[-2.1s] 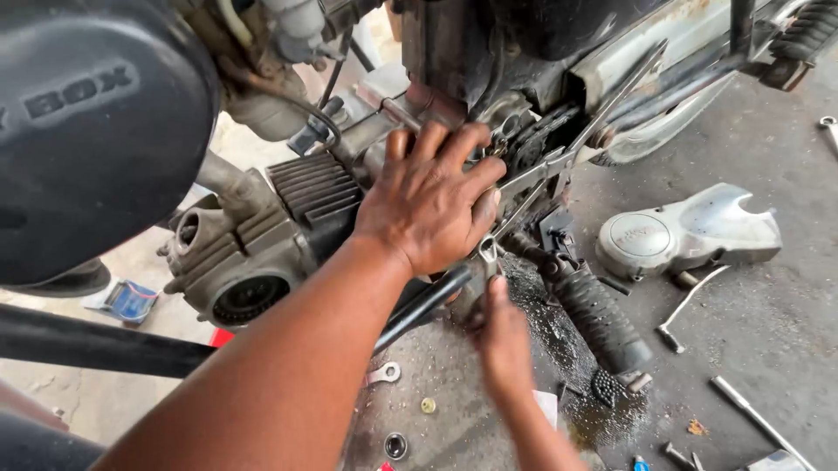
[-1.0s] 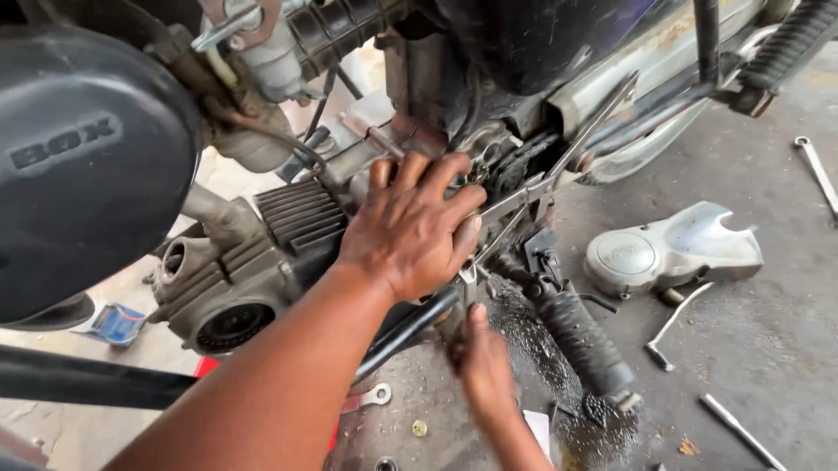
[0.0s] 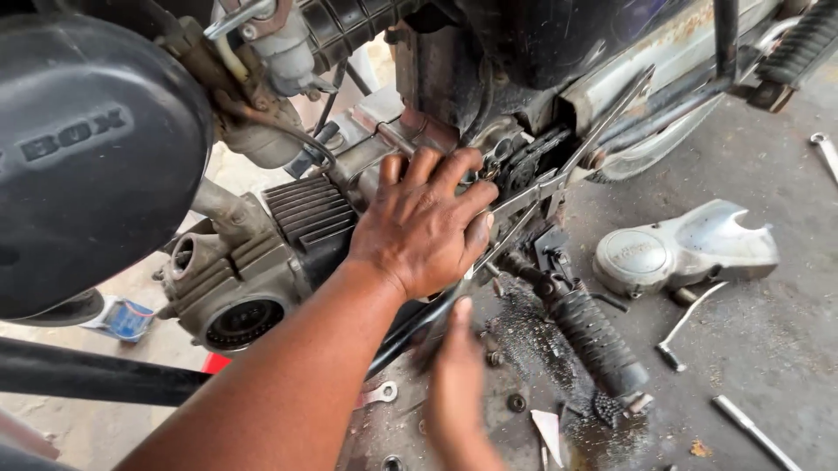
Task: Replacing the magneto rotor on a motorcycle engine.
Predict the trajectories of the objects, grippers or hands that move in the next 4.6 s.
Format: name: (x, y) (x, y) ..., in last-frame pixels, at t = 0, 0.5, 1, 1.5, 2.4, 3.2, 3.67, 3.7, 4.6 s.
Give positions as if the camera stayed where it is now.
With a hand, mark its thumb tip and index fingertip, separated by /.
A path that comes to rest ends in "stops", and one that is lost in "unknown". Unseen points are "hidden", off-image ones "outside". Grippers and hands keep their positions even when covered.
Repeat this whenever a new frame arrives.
steel combination spanner: (439, 327) (470, 306) (496, 283) (418, 315) (497, 286) (422, 325) (481, 311) (486, 309) (429, 329)
right hand: (469, 305)/(420, 337) (490, 305)/(456, 347) (493, 280)/(495, 300) (447, 309)/(378, 322) (493, 281)/(513, 277) (457, 298)/(400, 341) (500, 306)/(471, 349) (501, 303)/(476, 346) (458, 309)/(407, 344)

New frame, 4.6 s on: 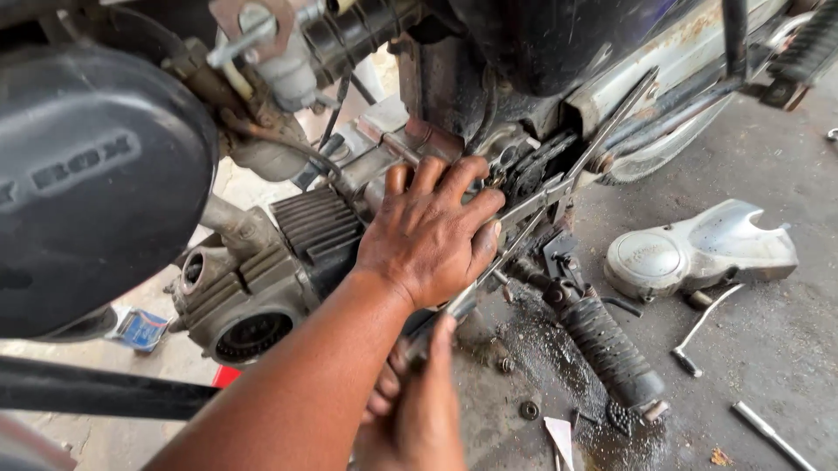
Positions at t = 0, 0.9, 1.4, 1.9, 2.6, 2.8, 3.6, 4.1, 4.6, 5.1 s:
steel combination spanner: (426, 335) (484, 319) (425, 338) (476, 323) (493, 294) (410, 332) (480, 325) (459, 320) (496, 287) (409, 332)
right hand: (456, 314)/(403, 350) (502, 313)/(482, 354) (455, 321)/(403, 355) (494, 320)/(474, 365) (499, 294)/(492, 325) (444, 315)/(368, 312) (496, 302)/(466, 335) (482, 308)/(441, 352) (501, 286)/(499, 313) (459, 311)/(376, 322)

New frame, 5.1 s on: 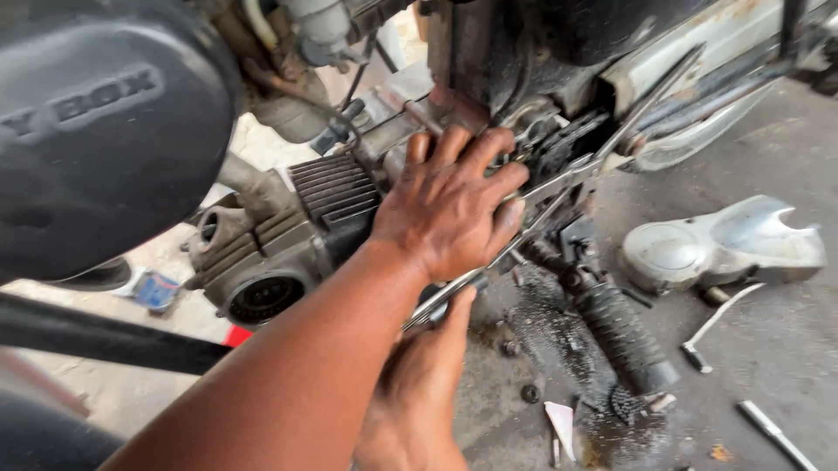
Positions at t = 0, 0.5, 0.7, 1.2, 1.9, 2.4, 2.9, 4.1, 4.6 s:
steel combination spanner: (426, 309) (511, 287) (517, 276) (458, 312) (514, 319) (529, 272) (442, 319) (497, 265) (440, 313)
long metal rotor holding tool: (598, 160) (603, 163) (599, 161) (603, 164) (613, 166) (620, 167) (612, 168) (596, 163) (598, 166)
left hand: (516, 204)/(511, 180) (519, 208)/(512, 182) (519, 204)/(514, 181) (518, 203)/(516, 176) (523, 208)/(523, 178) (530, 210)/(532, 179) (527, 209)/(528, 179) (521, 205)/(514, 174) (529, 197)/(524, 174)
right hand: (476, 291)/(394, 296) (527, 285)/(512, 328) (525, 275)/(515, 310) (499, 307)/(446, 336) (526, 282)/(493, 318) (530, 267)/(519, 285) (495, 273)/(450, 303) (506, 265)/(484, 301) (503, 258)/(451, 290)

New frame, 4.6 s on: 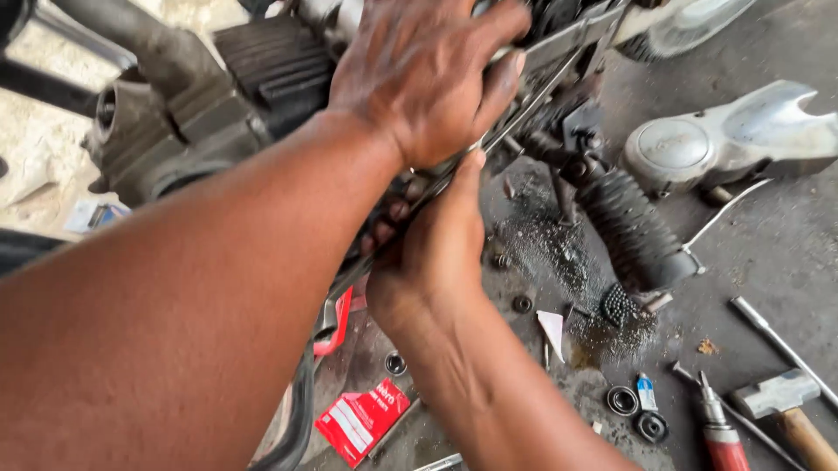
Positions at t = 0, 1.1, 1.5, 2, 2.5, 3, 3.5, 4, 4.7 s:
steel combination spanner: (406, 220) (483, 162) (472, 187) (457, 200) (429, 217) (462, 232) (497, 194) (499, 193) (473, 211)
long metal rotor holding tool: (613, 16) (623, 2) (622, 1) (597, 1) (579, 6) (607, 16) (632, 9) (629, 21) (620, 16)
left hand: (518, 67)/(512, 37) (512, 70)/(506, 39) (513, 70)/(505, 42) (506, 65)/(501, 41) (503, 82)/(504, 48) (510, 84)/(498, 60) (515, 79)/(511, 46) (514, 78)/(517, 44) (510, 80)/(510, 48)
right hand: (483, 153)/(419, 192) (494, 166)/(463, 208) (475, 198)/(449, 227) (456, 213)/(406, 247) (449, 219)/(387, 234) (489, 229)/(425, 258) (509, 203)/(484, 239) (517, 192)/(485, 235) (474, 226)/(437, 260)

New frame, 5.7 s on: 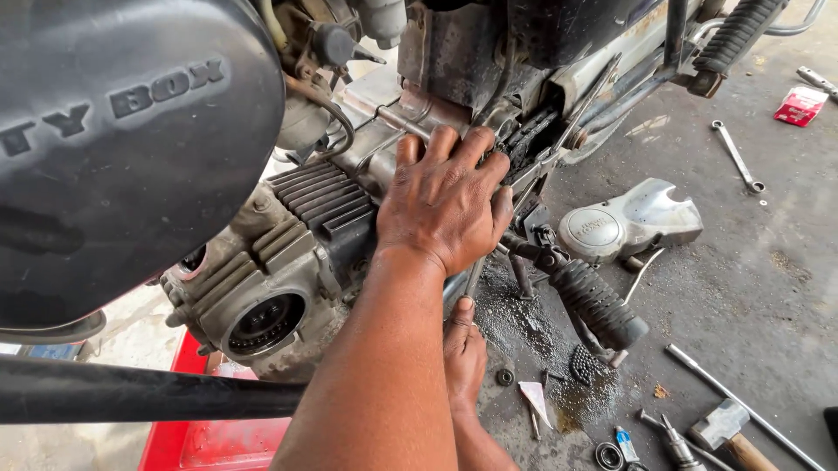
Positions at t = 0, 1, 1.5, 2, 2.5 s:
steel combination spanner: (470, 288) (466, 285) (484, 389) (557, 445) (557, 445)
long metal rotor holding tool: (555, 154) (557, 152) (602, 135) (607, 127) (810, 192)
left hand: (501, 193)/(493, 173) (510, 191)/(494, 174) (531, 179)/(511, 162) (547, 166)/(537, 159) (724, 247)/(722, 232)
right hand: (465, 299)/(429, 337) (467, 296)/(432, 331) (489, 413)/(497, 417) (560, 311)/(552, 304) (790, 180)/(830, 195)

